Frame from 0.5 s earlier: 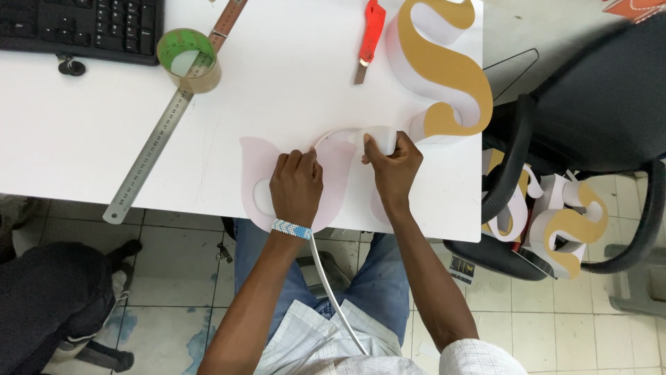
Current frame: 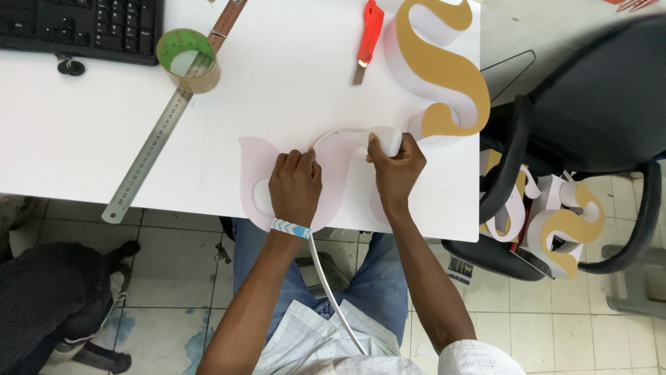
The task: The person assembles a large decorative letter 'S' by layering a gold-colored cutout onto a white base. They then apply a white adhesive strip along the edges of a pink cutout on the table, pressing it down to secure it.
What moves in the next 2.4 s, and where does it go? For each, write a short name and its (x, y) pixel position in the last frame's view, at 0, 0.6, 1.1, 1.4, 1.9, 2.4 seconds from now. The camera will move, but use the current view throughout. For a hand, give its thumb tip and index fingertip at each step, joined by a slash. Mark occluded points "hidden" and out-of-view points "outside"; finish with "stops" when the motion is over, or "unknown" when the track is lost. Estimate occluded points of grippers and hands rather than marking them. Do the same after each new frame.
small white glue bottle: (384, 141) (389, 141) (374, 145) (404, 140) (396, 140) (413, 131)
right hand: (372, 140)/(378, 145) (378, 138)/(385, 145) (362, 143)/(370, 150) (391, 135)/(397, 143) (386, 136)/(391, 143) (412, 128)/(410, 124)

